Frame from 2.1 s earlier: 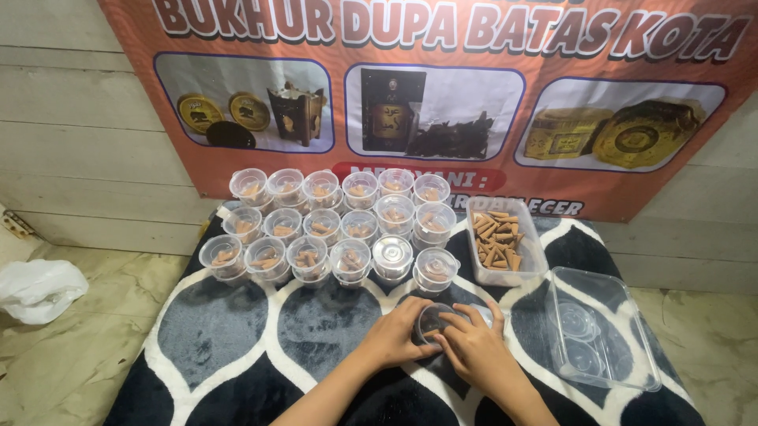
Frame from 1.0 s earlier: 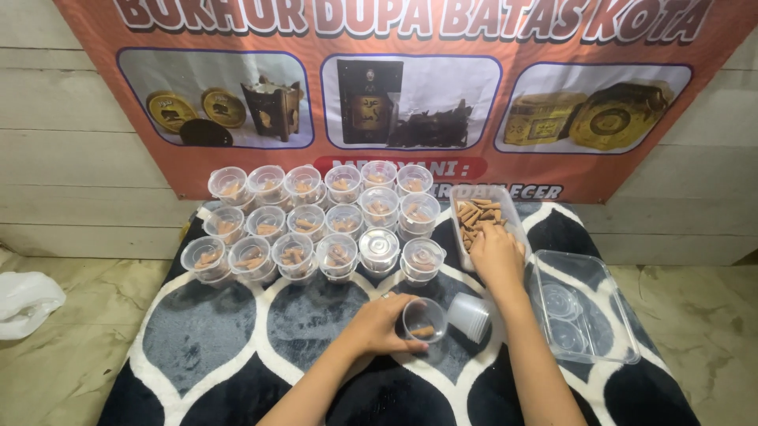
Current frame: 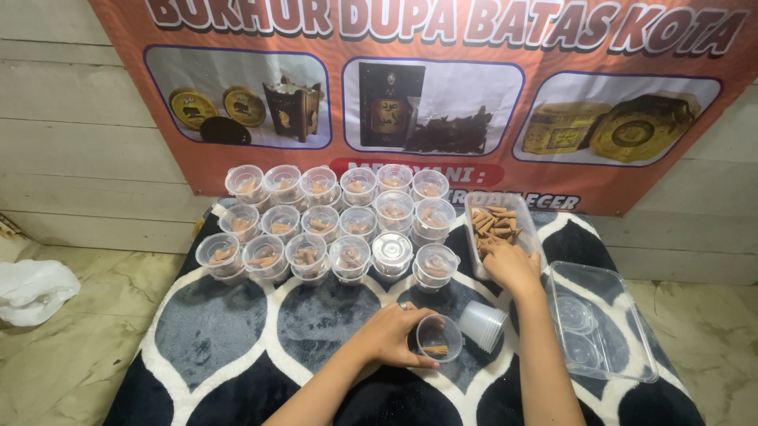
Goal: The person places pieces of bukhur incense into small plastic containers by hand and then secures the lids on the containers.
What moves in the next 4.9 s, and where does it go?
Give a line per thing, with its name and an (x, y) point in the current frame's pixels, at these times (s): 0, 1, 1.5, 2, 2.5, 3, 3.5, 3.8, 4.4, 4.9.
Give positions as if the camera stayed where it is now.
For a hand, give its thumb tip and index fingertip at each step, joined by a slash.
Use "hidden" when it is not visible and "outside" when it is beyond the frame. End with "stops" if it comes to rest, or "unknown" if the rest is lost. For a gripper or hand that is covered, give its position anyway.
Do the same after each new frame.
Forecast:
small clear plastic cup: (438, 340) (436, 329) (434, 327) (428, 326) (434, 326) stops
brown incense cone: hidden (493, 237) (436, 310) (431, 321) (425, 332) stops
left hand: (436, 369)/(441, 327) (435, 357)/(437, 313) (435, 355)/(436, 314) (435, 354)/(426, 322) (435, 355)/(437, 311) stops
right hand: (497, 260)/(477, 246) (512, 257)/(488, 235) (469, 307)/(439, 325) (446, 332)/(450, 334) (480, 274)/(448, 266) (496, 253)/(485, 236) (494, 257)/(489, 256) (495, 258)/(489, 262) (492, 264)/(485, 275) (490, 248)/(499, 272)

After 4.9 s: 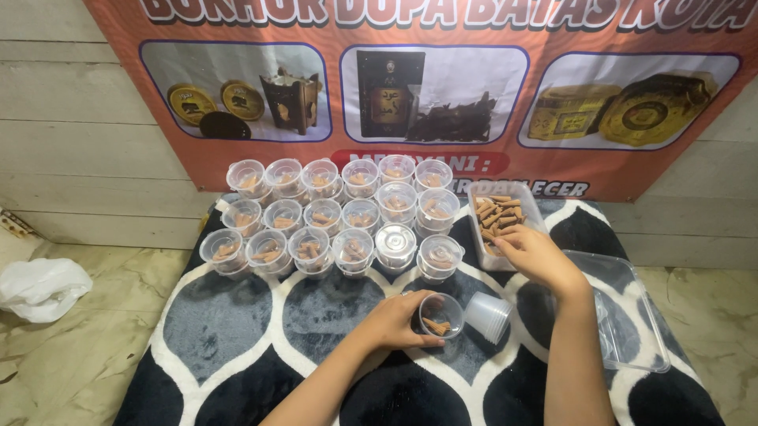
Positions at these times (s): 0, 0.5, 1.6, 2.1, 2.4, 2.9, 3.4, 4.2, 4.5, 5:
brown incense cone: (488, 235) (435, 296) (438, 317) (437, 318) (436, 318) (437, 317) (436, 317) hidden hidden hidden
brown incense cone: hidden hidden hidden hidden hidden (494, 243) (452, 283) (432, 310) (438, 311) (439, 310)
right hand: (495, 237)/(504, 262) (432, 297)/(458, 318) (499, 237)/(495, 241) (503, 242)/(498, 259) (499, 240)/(496, 266) (501, 245)/(504, 265) (452, 290)/(478, 312) (429, 312)/(444, 330) (465, 249)/(476, 273) (493, 232)/(495, 255)

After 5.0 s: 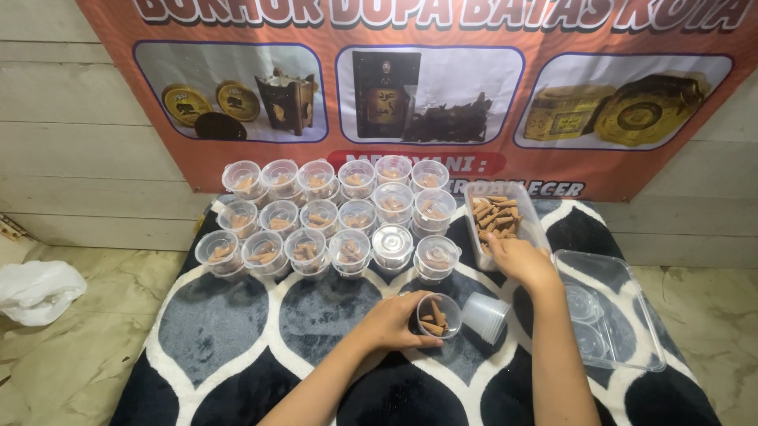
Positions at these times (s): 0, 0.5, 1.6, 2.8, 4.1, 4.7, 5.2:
left hand: (440, 347)/(441, 299) (440, 348)/(441, 300) (439, 348)/(440, 300) (440, 348)/(441, 299) (441, 348)/(430, 312) (439, 347)/(439, 299) (441, 346)/(438, 299)
right hand: (491, 232)/(493, 255) (490, 238)/(500, 276) (498, 238)/(498, 267) (488, 238)/(489, 259) (420, 317)/(415, 303) (603, 290)/(584, 290) (573, 303)/(582, 291)

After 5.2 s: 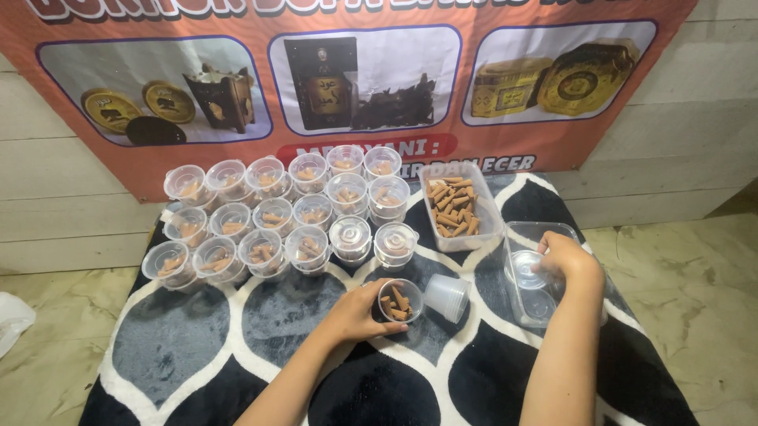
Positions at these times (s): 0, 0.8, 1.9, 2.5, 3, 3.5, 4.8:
round clear plastic lid: (529, 269) (419, 294) (393, 299) (390, 301) (392, 302) (403, 291) (395, 294)
left hand: (407, 332)/(402, 286) (411, 333)/(403, 282) (384, 286)/(395, 270) (394, 287)/(395, 277) (397, 288)/(396, 279) (401, 294)/(390, 276) (399, 292)/(392, 273)
right hand: (532, 273)/(540, 260) (421, 274)/(414, 269) (415, 291)/(406, 283) (404, 290)/(394, 287) (404, 292)/(396, 289) (425, 285)/(420, 261) (404, 295)/(399, 285)

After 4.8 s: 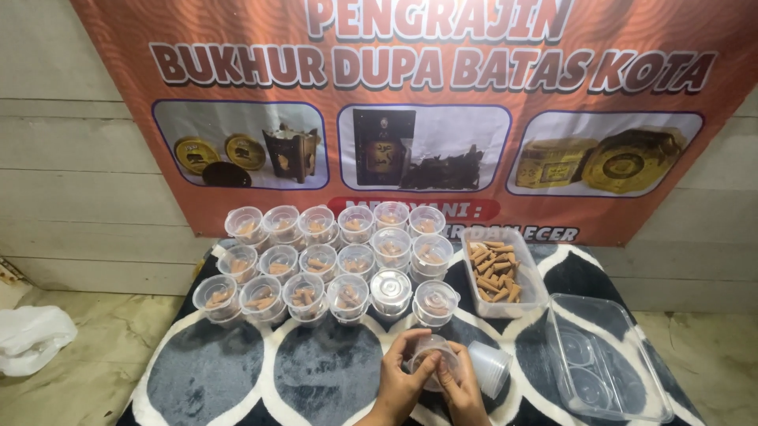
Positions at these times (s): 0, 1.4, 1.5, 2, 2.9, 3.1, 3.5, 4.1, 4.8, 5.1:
right hand: (440, 360)/(434, 348) (435, 362)/(437, 350) (436, 363)/(438, 350) (440, 360)/(443, 340) (438, 359)/(438, 341) (437, 360)/(439, 344) (438, 360)/(439, 346) (443, 357)/(448, 338) (439, 357)/(439, 343) (441, 359)/(443, 342)

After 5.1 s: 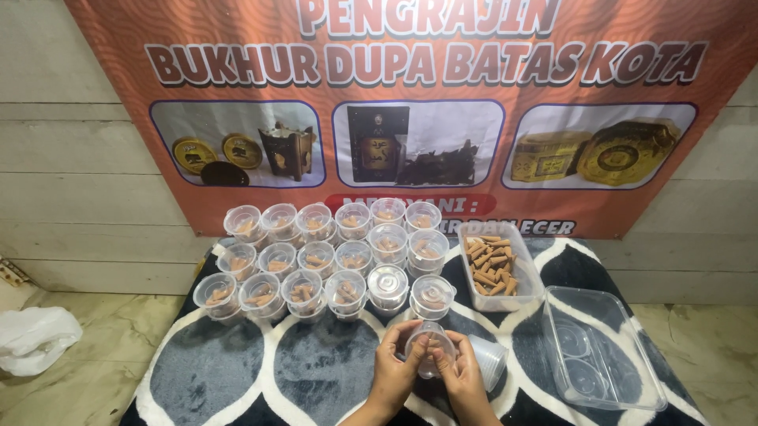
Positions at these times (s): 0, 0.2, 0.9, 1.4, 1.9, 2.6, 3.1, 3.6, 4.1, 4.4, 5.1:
small clear plastic cup: (430, 353) (431, 348) (423, 347) (426, 353) (440, 350) (420, 352) (421, 360) (425, 360) (446, 346) (426, 352) (430, 355)
round clear plastic lid: (430, 348) (431, 343) (423, 344) (426, 348) (441, 346) (420, 347) (420, 356) (425, 356) (446, 344) (426, 348) (430, 351)
left hand: (427, 338)/(421, 324) (428, 343)/(422, 319) (416, 335)/(418, 320) (425, 338)/(420, 321) (434, 348)/(416, 323) (414, 341)/(410, 328) (411, 344)/(425, 334) (415, 346)/(427, 335) (436, 354)/(434, 330) (415, 346)/(418, 323) (419, 345)/(419, 331)
right hand: (437, 352)/(439, 335) (438, 353)/(442, 333) (430, 352)/(428, 333) (431, 351)/(426, 341) (446, 347)/(443, 332) (434, 359)/(434, 340) (425, 365)/(428, 349) (425, 363)/(427, 348) (449, 355)/(453, 332) (426, 368)/(425, 336) (433, 357)/(430, 343)

